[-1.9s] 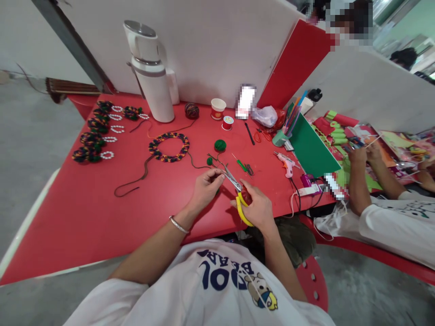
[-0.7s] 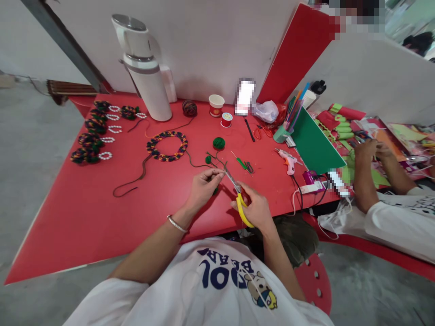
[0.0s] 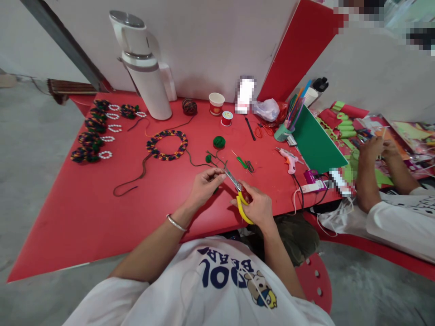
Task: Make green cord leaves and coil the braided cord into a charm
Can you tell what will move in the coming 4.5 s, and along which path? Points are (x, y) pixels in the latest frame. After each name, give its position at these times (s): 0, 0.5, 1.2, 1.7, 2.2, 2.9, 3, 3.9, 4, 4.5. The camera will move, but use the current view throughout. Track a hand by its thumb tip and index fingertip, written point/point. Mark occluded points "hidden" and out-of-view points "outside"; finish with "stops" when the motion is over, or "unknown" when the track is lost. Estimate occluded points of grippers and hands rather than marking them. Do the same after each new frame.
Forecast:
pliers with yellow and red handles: (241, 193) (240, 192) (240, 193) (250, 187) (269, 178) stops
left hand: (229, 176)/(225, 177) (229, 177)/(227, 177) (229, 176)/(224, 178) (228, 175)/(225, 176) (227, 172)/(224, 176) (228, 176)/(227, 179) (229, 176)/(227, 179) (222, 175)/(220, 179) (213, 175)/(211, 177) (206, 169)/(203, 174)
right hand: (234, 198)/(238, 181) (232, 199)/(237, 178) (232, 198)/(236, 182) (243, 190)/(249, 176) (251, 178)/(249, 174) (235, 167)/(228, 171) (231, 171)/(226, 171) (222, 174)/(221, 160) (214, 174)/(212, 160) (208, 170)/(206, 157)

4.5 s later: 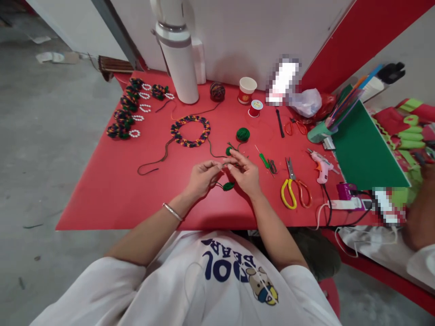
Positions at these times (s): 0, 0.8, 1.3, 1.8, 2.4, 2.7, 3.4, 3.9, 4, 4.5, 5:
left hand: (225, 164)/(222, 168) (223, 160)/(218, 166) (227, 163)/(222, 166) (225, 164)/(222, 169) (226, 165)/(226, 174) (232, 173)/(229, 176) (228, 167)/(224, 171) (223, 163)/(220, 168) (223, 164)/(220, 169) (223, 163)/(220, 169) (227, 165)/(223, 170)
right hand: (227, 165)/(227, 150) (223, 167)/(224, 173) (228, 163)/(228, 168) (228, 165)/(228, 170) (230, 163)/(230, 169) (229, 165)/(229, 170) (225, 167)/(226, 174) (247, 157)/(244, 157) (248, 157)/(245, 157) (248, 158)/(246, 158) (233, 158)/(234, 157)

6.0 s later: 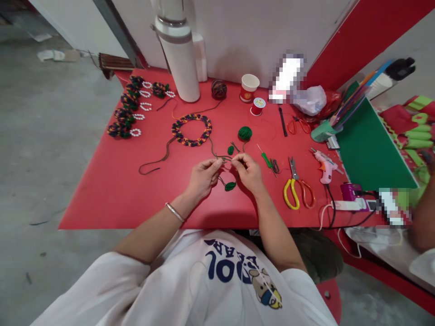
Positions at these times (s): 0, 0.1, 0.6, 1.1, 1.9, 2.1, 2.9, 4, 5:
left hand: (225, 160)/(223, 164) (223, 158)/(220, 164) (229, 166)/(227, 173) (228, 163)/(226, 168) (227, 163)/(225, 167) (227, 162)/(225, 168) (231, 166)/(228, 169) (229, 164)/(226, 168) (223, 160)/(221, 166)
right hand: (232, 159)/(231, 164) (231, 161)/(229, 165) (234, 160)/(229, 164) (226, 171)/(227, 172) (229, 169)/(228, 171) (230, 165)/(230, 171) (231, 166)/(237, 157) (237, 160)/(234, 158) (226, 156)/(218, 162)

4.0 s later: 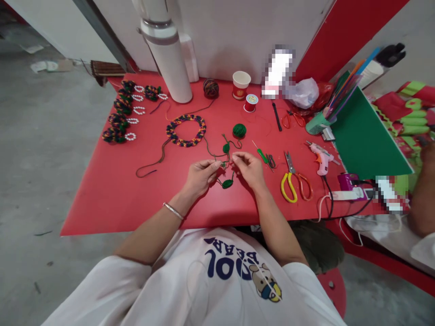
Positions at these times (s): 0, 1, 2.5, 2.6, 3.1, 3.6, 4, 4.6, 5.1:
right hand: (232, 157)/(230, 156) (220, 154)/(214, 161) (221, 168)/(222, 169) (220, 166)/(222, 168) (220, 165)/(222, 167) (222, 168)/(223, 169) (221, 167)/(222, 167) (222, 165)/(221, 169) (224, 163)/(224, 166)

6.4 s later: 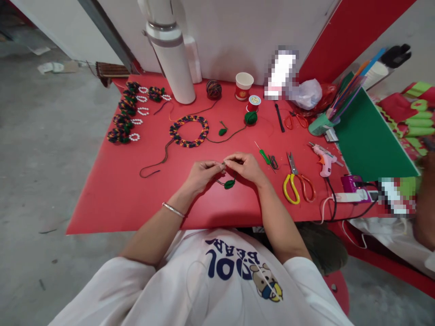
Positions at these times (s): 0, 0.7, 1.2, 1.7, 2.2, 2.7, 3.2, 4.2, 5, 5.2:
right hand: (226, 162)/(223, 162) (227, 166)/(231, 164) (225, 157)/(233, 159) (224, 157)/(233, 157) (226, 157)/(234, 159) (226, 165)/(232, 155) (227, 166)/(231, 155) (226, 161)/(232, 154) (230, 159)/(235, 153) (231, 159)/(236, 154)

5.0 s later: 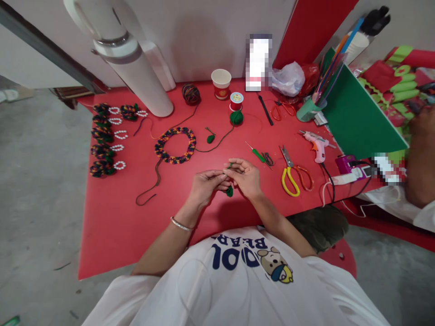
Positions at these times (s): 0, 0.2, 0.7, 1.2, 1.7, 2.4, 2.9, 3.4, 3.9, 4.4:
right hand: (224, 170)/(228, 161) (225, 170)/(229, 162) (228, 169)/(230, 162) (229, 167)/(240, 163) (228, 168)/(235, 163) (228, 170)/(233, 157) (229, 169)/(233, 158) (231, 167)/(240, 161) (230, 168)/(242, 161) (229, 167)/(236, 152)

